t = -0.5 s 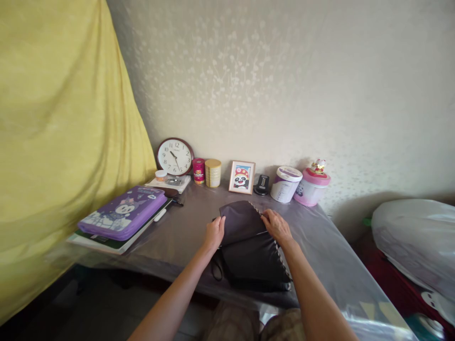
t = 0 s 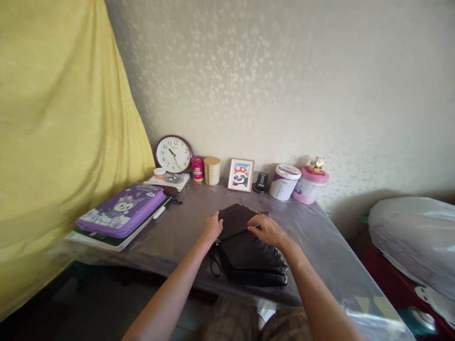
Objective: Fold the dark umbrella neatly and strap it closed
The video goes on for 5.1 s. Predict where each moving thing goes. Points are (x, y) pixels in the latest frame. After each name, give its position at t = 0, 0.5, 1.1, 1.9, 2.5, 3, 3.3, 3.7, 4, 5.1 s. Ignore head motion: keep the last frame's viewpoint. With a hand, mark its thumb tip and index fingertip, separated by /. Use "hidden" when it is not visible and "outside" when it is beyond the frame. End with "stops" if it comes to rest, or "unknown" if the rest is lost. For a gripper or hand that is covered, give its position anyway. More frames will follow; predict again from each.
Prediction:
left hand: (221, 219)/(221, 214) (226, 229)/(231, 230) (233, 234)/(234, 242) (230, 226)/(231, 230) (225, 219)/(225, 223) (222, 222)/(222, 213) (229, 230)/(232, 231) (228, 232)/(232, 232) (220, 245)/(232, 235) (232, 242)/(236, 244)
right hand: (250, 229)/(247, 228) (255, 263)/(248, 264) (253, 231)/(250, 225) (265, 219)/(264, 219) (259, 215)/(257, 207) (248, 223)/(246, 222) (251, 228)/(248, 227) (251, 276)/(244, 266) (257, 261)/(253, 262) (272, 235)/(270, 233)

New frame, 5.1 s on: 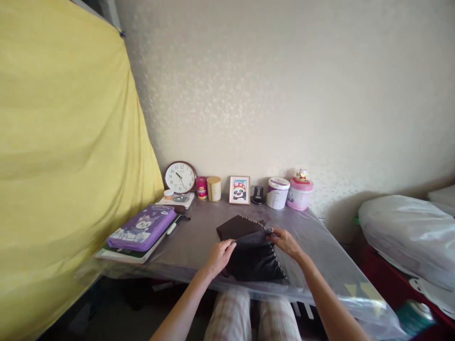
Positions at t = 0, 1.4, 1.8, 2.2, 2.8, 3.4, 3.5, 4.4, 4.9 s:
left hand: (235, 244)/(239, 246) (224, 232)/(225, 226) (229, 234)/(231, 231) (231, 239)/(236, 238) (237, 249)/(241, 246) (230, 231)/(231, 234) (229, 229)/(230, 233) (226, 232)/(228, 229) (230, 238)/(233, 237)
right hand: (267, 236)/(266, 235) (246, 225)/(245, 228) (258, 250)/(255, 250) (258, 276)/(255, 277) (254, 242)/(253, 244) (261, 220)/(260, 220) (258, 218)/(258, 218) (251, 225)/(249, 225) (253, 282)/(250, 274)

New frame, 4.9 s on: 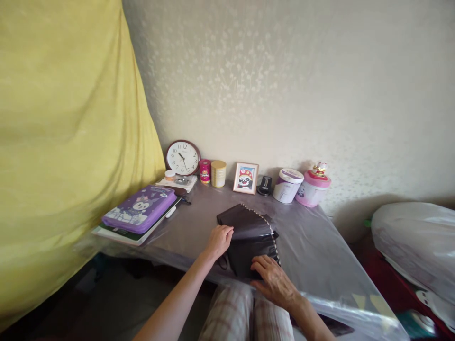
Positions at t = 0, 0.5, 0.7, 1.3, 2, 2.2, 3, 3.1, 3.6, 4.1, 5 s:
left hand: (232, 230)/(235, 229) (226, 237)/(233, 233) (226, 249)/(238, 237) (235, 232)/(236, 238) (228, 221)/(228, 227) (228, 222)/(228, 226) (227, 232)/(231, 231) (226, 233)/(230, 232) (226, 249)/(236, 239) (234, 239)/(235, 241) (234, 242)/(234, 236)
right hand: (254, 281)/(251, 272) (256, 271)/(254, 275) (259, 259)/(254, 262) (276, 230)/(272, 230) (255, 217)/(255, 210) (247, 222)/(244, 219) (254, 278)/(249, 269) (254, 276)/(250, 272) (258, 258)/(254, 261) (265, 240)/(261, 242) (275, 234)/(273, 233)

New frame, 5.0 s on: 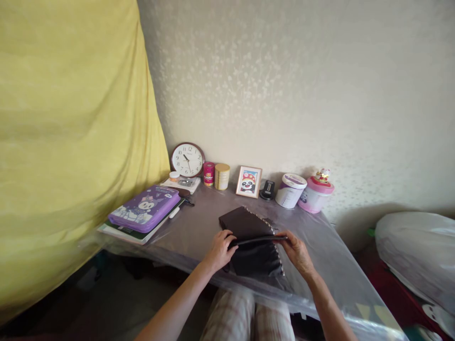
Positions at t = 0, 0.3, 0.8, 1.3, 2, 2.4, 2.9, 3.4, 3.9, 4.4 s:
dark folding umbrella: (252, 242) (252, 242) (249, 243) (250, 242) (251, 241) (251, 242) (251, 243) (252, 244) (250, 247) (251, 252)
left hand: (237, 245)/(237, 240) (237, 243)/(236, 241) (231, 235)/(233, 223) (234, 242)/(235, 230) (238, 237)/(237, 227) (238, 237)/(238, 227) (240, 235)/(238, 226) (242, 234)/(241, 225) (241, 236)/(240, 228) (240, 242)/(240, 235)
right hand: (279, 239)/(276, 238) (273, 228)/(272, 228) (259, 221)/(259, 219) (267, 244)/(264, 242) (257, 274)/(254, 277) (266, 258)/(263, 259) (261, 280)/(254, 272) (256, 279)/(253, 276) (264, 266)/(262, 268) (270, 249)/(262, 245)

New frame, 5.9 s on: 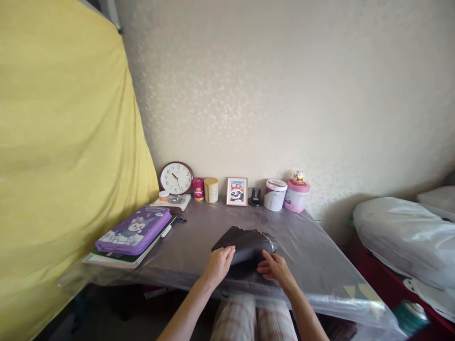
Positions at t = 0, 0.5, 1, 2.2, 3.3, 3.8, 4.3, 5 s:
dark folding umbrella: (246, 248) (249, 255) (251, 258) (252, 260) (254, 264) (253, 265) (252, 270) (245, 273)
left hand: (233, 250)/(237, 248) (245, 267)/(246, 256) (249, 276)/(242, 273) (258, 290)/(261, 295) (250, 299)/(245, 287) (253, 300)/(247, 287) (257, 294)/(254, 295) (253, 268)/(249, 249)
right hand: (262, 251)/(262, 259) (256, 243)/(254, 246) unknown

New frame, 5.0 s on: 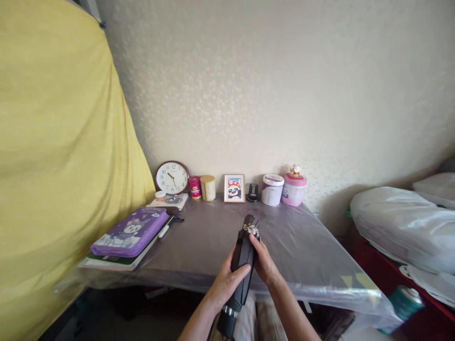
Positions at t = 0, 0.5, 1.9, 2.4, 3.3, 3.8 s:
dark folding umbrella: (241, 269) (236, 269) (232, 270) (231, 271) (230, 270) (234, 258)
left hand: (249, 264)/(245, 245) (239, 253)/(245, 262) (240, 260)/(241, 263) (237, 257)/(238, 260) (237, 261)/(237, 251) (234, 273)/(230, 244)
right hand: (252, 234)/(244, 234) (246, 252)/(244, 259) (264, 255)/(262, 254) (271, 259)/(268, 247) (264, 252)/(258, 251) (247, 253)/(241, 253)

